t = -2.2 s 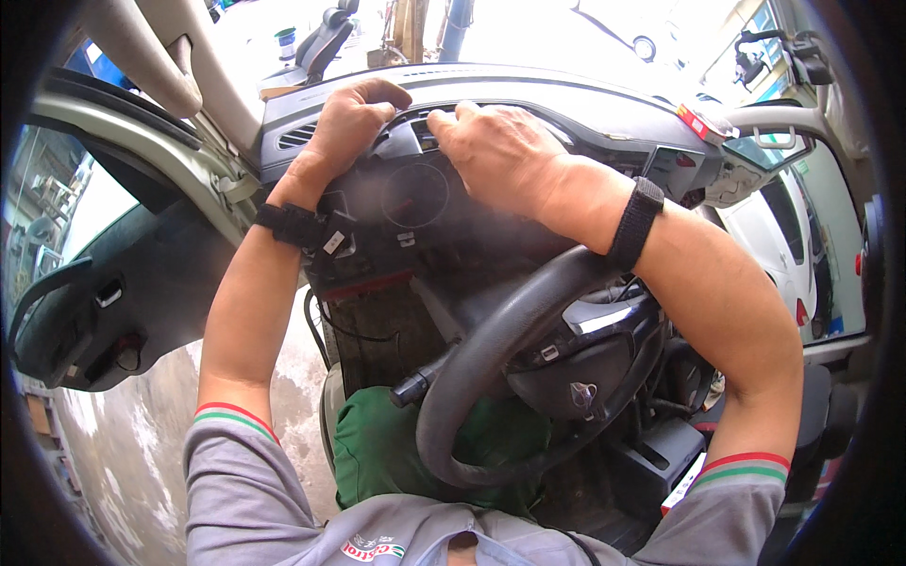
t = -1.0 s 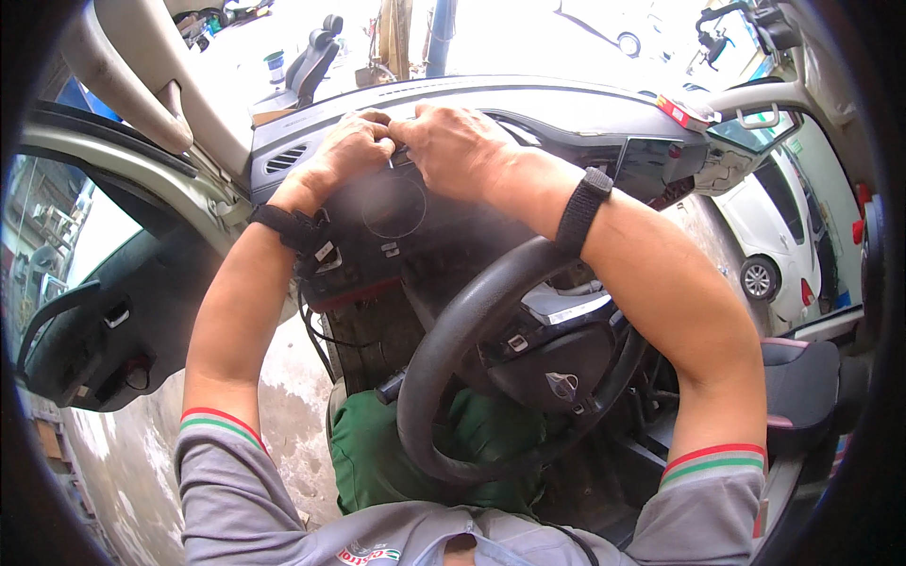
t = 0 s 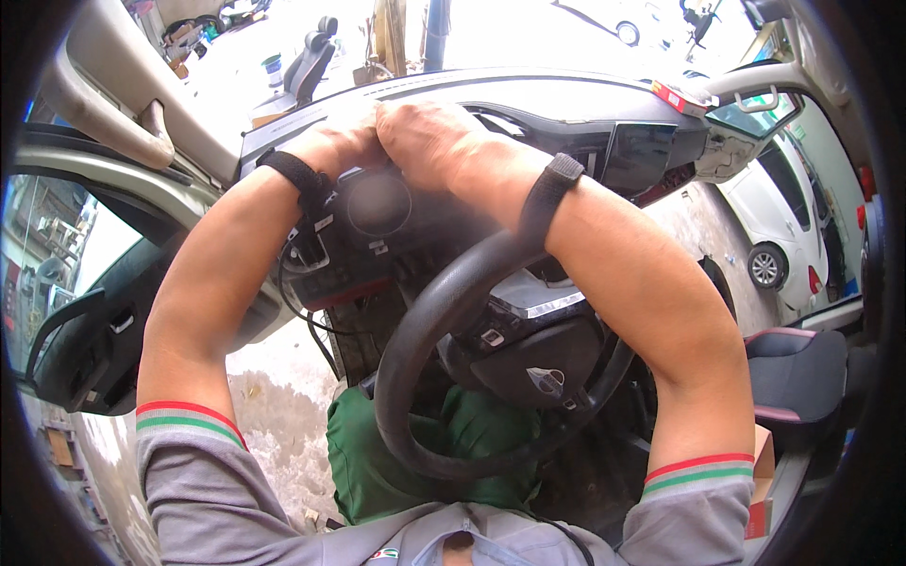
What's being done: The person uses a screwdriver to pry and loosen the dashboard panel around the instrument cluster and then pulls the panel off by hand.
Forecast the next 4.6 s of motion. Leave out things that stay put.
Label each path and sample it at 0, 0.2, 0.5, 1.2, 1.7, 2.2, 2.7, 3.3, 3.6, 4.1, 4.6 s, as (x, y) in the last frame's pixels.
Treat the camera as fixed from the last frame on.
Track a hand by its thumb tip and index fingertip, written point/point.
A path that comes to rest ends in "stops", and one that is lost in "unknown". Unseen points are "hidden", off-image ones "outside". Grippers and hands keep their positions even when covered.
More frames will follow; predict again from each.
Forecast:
black-handled screwdriver: hidden hidden hidden hidden hidden hidden hidden (444, 120) (507, 144) (498, 179) (498, 181)
left hand: (394, 153)/(392, 140) (395, 150)/(392, 139) (400, 146)/(398, 136) (392, 148)/(392, 137) (392, 142)/(393, 138) (400, 141)/(402, 134) (403, 132)/(408, 130) (377, 134)/(379, 135) (370, 135)/(370, 139) (346, 148)/(351, 147) (356, 138)/(353, 139)
right hand: (402, 150)/(392, 131) (399, 142)/(389, 126) (402, 145)/(393, 130) (400, 147)/(403, 141) (404, 143)/(403, 142) (401, 146)/(401, 141) (405, 143)/(402, 133) (457, 109)/(467, 105) (524, 139)/(522, 137) (518, 172)/(510, 169) (519, 172)/(513, 170)

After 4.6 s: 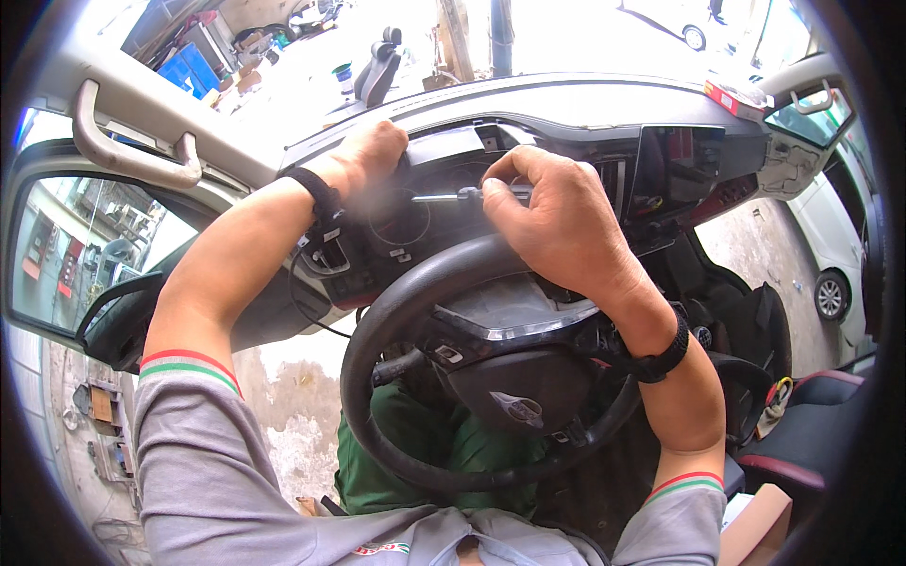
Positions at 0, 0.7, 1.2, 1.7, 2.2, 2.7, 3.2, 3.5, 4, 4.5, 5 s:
black-handled screwdriver: (476, 195) (478, 194) (479, 193) (478, 193) (479, 193) (482, 193) (485, 191) (488, 192) (494, 173) hidden hidden
left hand: (388, 151)/(387, 151) (388, 153)/(393, 151) (387, 150)/(394, 152) (385, 154)/(386, 151) (387, 155)/(386, 151) (394, 137)/(388, 133) (364, 129)/(363, 119) (362, 131)/(364, 122) (358, 122)/(367, 114) (355, 116)/(354, 106) (348, 113)/(341, 106)
right hand: (492, 186)/(499, 183) (496, 184)/(502, 184) (496, 185)/(503, 182) (495, 185)/(502, 180) (496, 182)/(504, 180) (499, 183)/(508, 180) (503, 179)/(510, 178) (508, 179)/(511, 178) (528, 162)/(523, 172) (608, 243)/(608, 232) (581, 256)/(582, 248)

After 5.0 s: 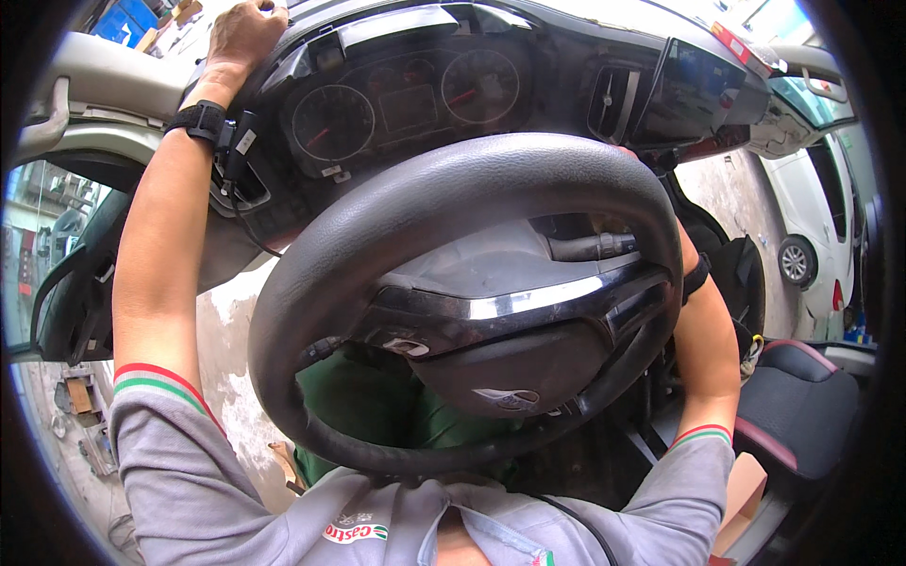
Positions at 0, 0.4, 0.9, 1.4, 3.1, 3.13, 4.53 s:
right hand: (572, 179)/(571, 168) (571, 184)/(571, 169) (564, 178)/(563, 166) (559, 181)/(559, 161) (547, 179)/(543, 150) (542, 178)/(537, 150) (550, 168)/(547, 130)

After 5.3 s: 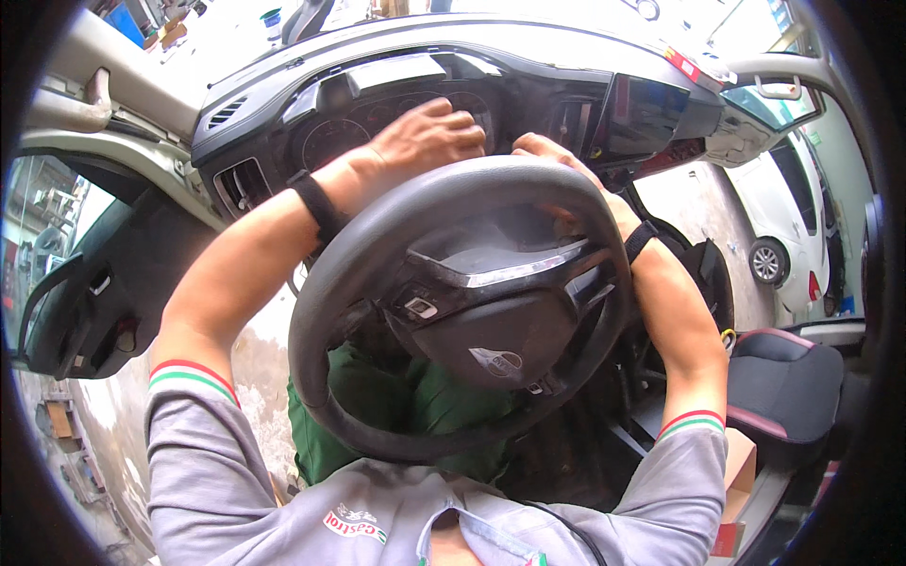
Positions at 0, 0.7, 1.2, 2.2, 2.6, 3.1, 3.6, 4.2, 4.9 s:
left hand: (464, 167)/(478, 151) (487, 174)/(491, 166) (482, 171)/(483, 166) (510, 161)/(508, 161) (502, 168)/(499, 165) (409, 125)/(411, 115) (293, 69)/(294, 59) (301, 55)/(295, 52) (350, 113)/(350, 110)
right hand: (522, 184)/(515, 176) (517, 197)/(504, 194) (517, 199)/(507, 194) (526, 138)/(553, 130) (526, 133)/(547, 132) (543, 126)/(559, 132) stops

